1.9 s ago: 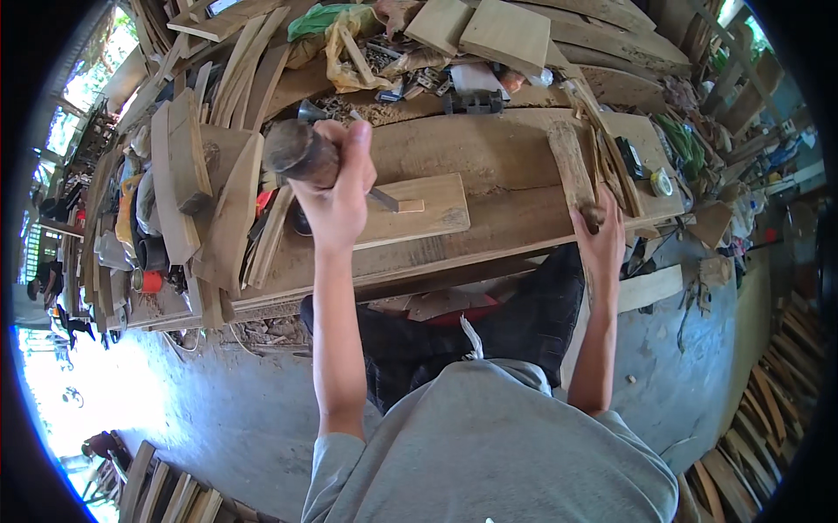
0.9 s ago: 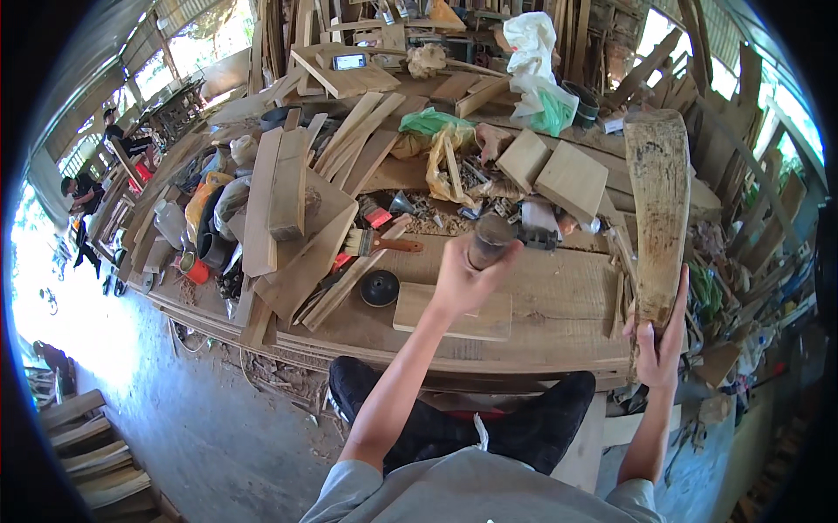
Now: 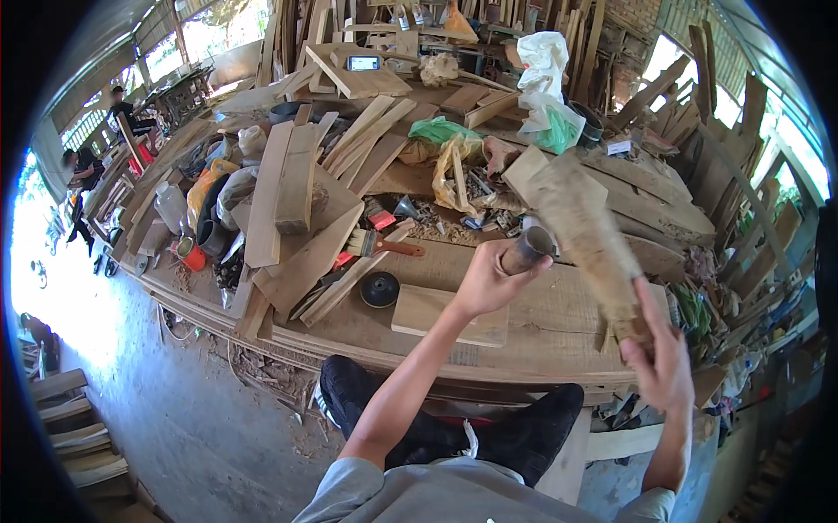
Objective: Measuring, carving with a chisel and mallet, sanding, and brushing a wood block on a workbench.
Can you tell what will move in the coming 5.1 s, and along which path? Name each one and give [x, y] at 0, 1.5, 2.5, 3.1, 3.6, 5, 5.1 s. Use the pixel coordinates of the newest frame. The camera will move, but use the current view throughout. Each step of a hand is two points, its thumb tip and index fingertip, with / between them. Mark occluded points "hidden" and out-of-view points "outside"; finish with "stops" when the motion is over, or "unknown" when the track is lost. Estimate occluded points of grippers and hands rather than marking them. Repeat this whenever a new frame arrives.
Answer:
wooden-handled chisel: [520, 258] [510, 251] [530, 256] [530, 262] [527, 251] [482, 232] [482, 241]
wooden club mallet: [592, 248] [600, 262] [659, 233] [640, 243] [694, 253] [603, 292] [600, 291]
left hand: [547, 264]/[531, 270] [534, 255]/[515, 264] [546, 267]/[536, 266] [542, 273]/[531, 268] [543, 264]/[534, 261] [512, 231]/[496, 246] [510, 236]/[495, 254]
right hand: [631, 341]/[651, 277] [630, 353]/[643, 296] [623, 331]/[676, 271] [640, 332]/[669, 271] [631, 347]/[654, 301] [615, 371]/[648, 308] [617, 368]/[651, 302]

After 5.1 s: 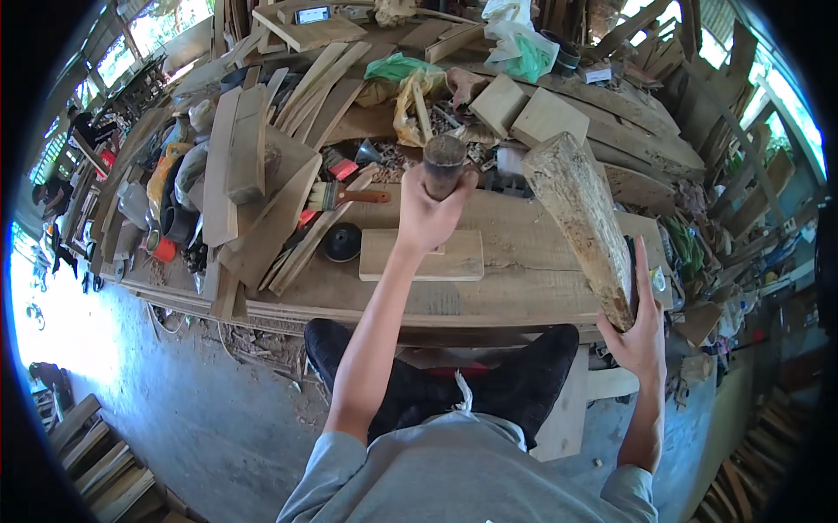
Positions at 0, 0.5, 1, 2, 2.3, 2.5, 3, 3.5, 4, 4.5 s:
wooden-handled chisel: [441, 178] [453, 171] [474, 191] [466, 182] [439, 175] [446, 171] [458, 167] [457, 169] [456, 172] [481, 168]
wooden club mallet: [584, 225] [579, 183] [662, 113] [618, 150] [628, 143] [558, 184] [622, 147] [558, 178] [569, 163] [655, 129]
left hand: [473, 169]/[458, 192] [483, 172]/[469, 188] [502, 200]/[486, 205] [494, 184]/[474, 195] [474, 174]/[454, 192] [479, 172]/[456, 190] [487, 170]/[469, 186] [486, 171]/[470, 188] [485, 176]/[466, 190] [507, 178]/[481, 188]
right hand: [610, 311]/[644, 238] [604, 300]/[654, 214] [665, 258]/[728, 178] [631, 256]/[672, 179] [650, 254]/[683, 170] [623, 277]/[623, 185] [635, 257]/[655, 172] [626, 270]/[624, 181] [632, 258]/[635, 162] [659, 249]/[691, 169]

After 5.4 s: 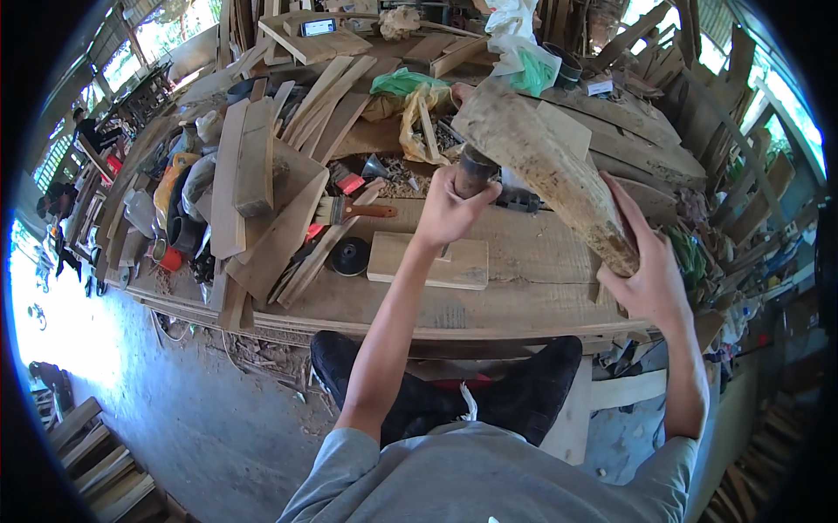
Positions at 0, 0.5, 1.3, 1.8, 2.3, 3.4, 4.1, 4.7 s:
wooden-handled chisel: [470, 178] [477, 182] [472, 182] [478, 192] [435, 175] [373, 199] [371, 199] [384, 195]
wooden club mallet: [550, 170] [629, 111] [582, 145] [576, 158] [559, 173] [480, 333] [469, 334] [467, 336]
left hand: [500, 190]/[478, 203] [498, 195]/[475, 205] [497, 193]/[475, 205] [504, 201]/[483, 209] [469, 177]/[458, 188] [404, 187]/[382, 203] [408, 185]/[388, 202] [420, 183]/[404, 197]
right hand: [613, 268]/[613, 178] [645, 234]/[682, 145] [626, 251]/[643, 163] [637, 258]/[640, 164] [609, 264]/[615, 175] [499, 342]/[478, 338] [482, 348]/[474, 329] [481, 349]/[477, 326]

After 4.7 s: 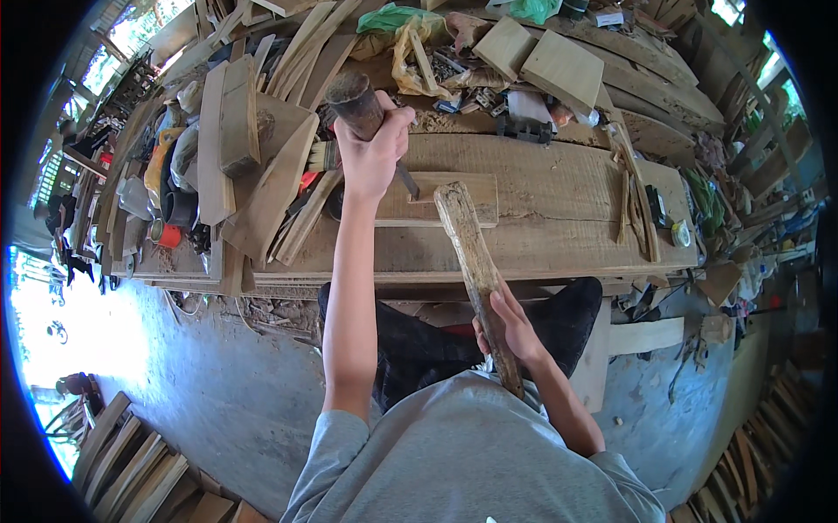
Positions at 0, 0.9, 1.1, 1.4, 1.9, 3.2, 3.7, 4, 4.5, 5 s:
wooden-handled chisel: [369, 127] [392, 136] [399, 129] [412, 128] [412, 111] [421, 116] [434, 116] [435, 115] [419, 116] [345, 178]
wooden club mallet: [478, 277] [420, 85] [357, 50] outside [421, 49] [437, 63] outside outside [575, 60] [574, 195]
left hand: [410, 110]/[392, 126] [426, 112]/[418, 128] [438, 123]/[428, 138] [446, 121]/[431, 139] [447, 108]/[429, 125] [462, 102]/[448, 123] [468, 117]/[448, 136] [470, 117]/[450, 135] [457, 114]/[440, 132] [387, 164]/[371, 183]
right hand: [493, 291]/[488, 266] [577, 181]/[509, 76] [564, 164]/[488, 38] [581, 113]/outside [584, 134]/[546, 37] [578, 173]/[548, 53] [593, 128]/[603, 14] [616, 131]/[632, 23] [604, 175]/[626, 98] [577, 233]/[596, 208]

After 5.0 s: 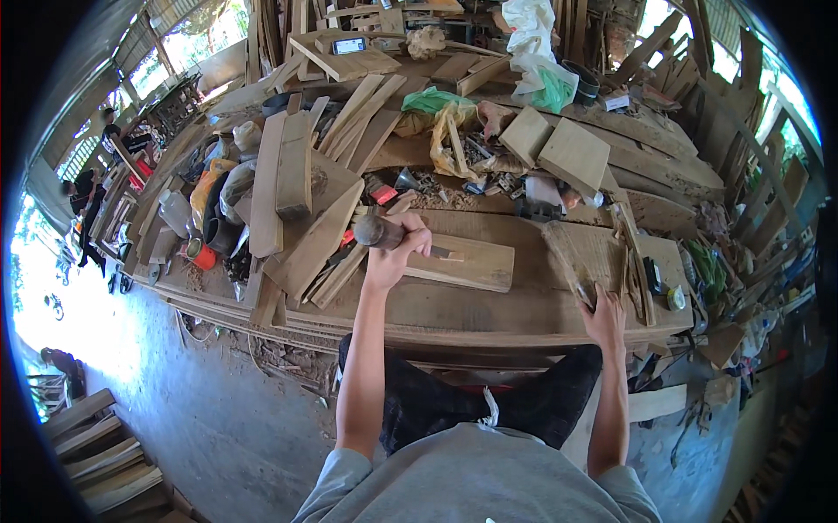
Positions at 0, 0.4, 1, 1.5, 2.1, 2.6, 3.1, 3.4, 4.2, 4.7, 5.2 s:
wooden-handled chisel: [393, 238] [435, 254] [552, 312] [595, 315] [600, 300] [590, 315] [595, 291] stops
small wood piece: [452, 256] [452, 256] [452, 256] [452, 256] [452, 256] [528, 270] [520, 308] [580, 256] hidden hidden hidden
black round sanding disc: [382, 260] [382, 260] [382, 260] [382, 260] [382, 260] [382, 260] [382, 260] [382, 260] [382, 260] [386, 265] [503, 287]
rectangular wood block: [456, 261] [456, 261] [456, 261] [456, 261] [456, 261] [456, 261] [456, 261] [456, 261] [462, 279] [454, 280] [444, 277]
left hand: [425, 232]/[411, 246] [469, 243]/[457, 245] [545, 320]/[560, 289] [445, 265]/[443, 235] [481, 260]/[485, 238] [516, 281]/[517, 258] [508, 315]/[517, 302] [462, 273]/[461, 256] [471, 305]/[465, 253] [392, 255]/[390, 241] [503, 281]/[507, 269]
right hand: [579, 303]/[597, 281] [561, 301]/[585, 270] [597, 336]/[593, 325] [623, 341]/[621, 329] [599, 314]/[614, 297] [580, 311]/[592, 294] [522, 317]/[520, 308] [571, 287]/[598, 261] [483, 305]/[508, 259] [485, 306]/[508, 257] [490, 304]/[515, 256]

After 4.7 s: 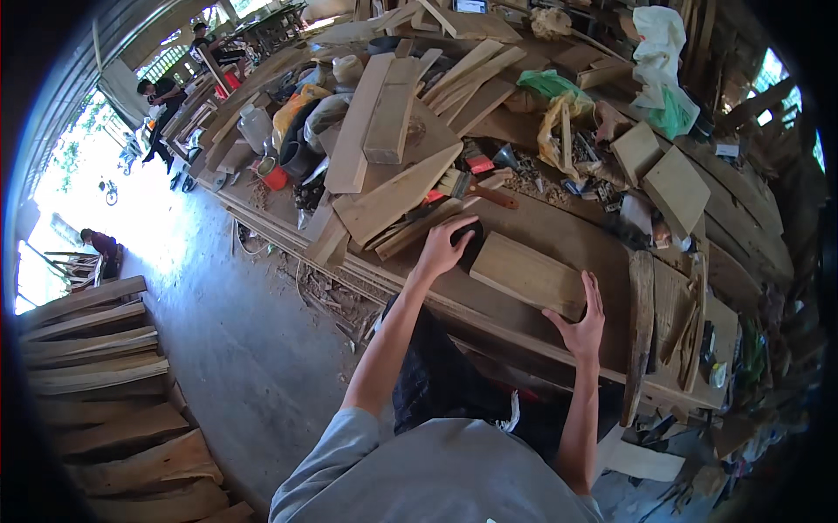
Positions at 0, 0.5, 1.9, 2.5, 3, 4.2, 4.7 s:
black round sanding disc: [465, 238] [574, 301] [508, 249] [534, 248] [552, 294] [550, 261] [500, 255]
left hand: [473, 229]/[475, 214] [575, 294]/[583, 283] [504, 248]/[511, 243] [532, 251]/[538, 247] [545, 296]/[551, 292] [545, 267]/[553, 264] [497, 258]/[505, 253]

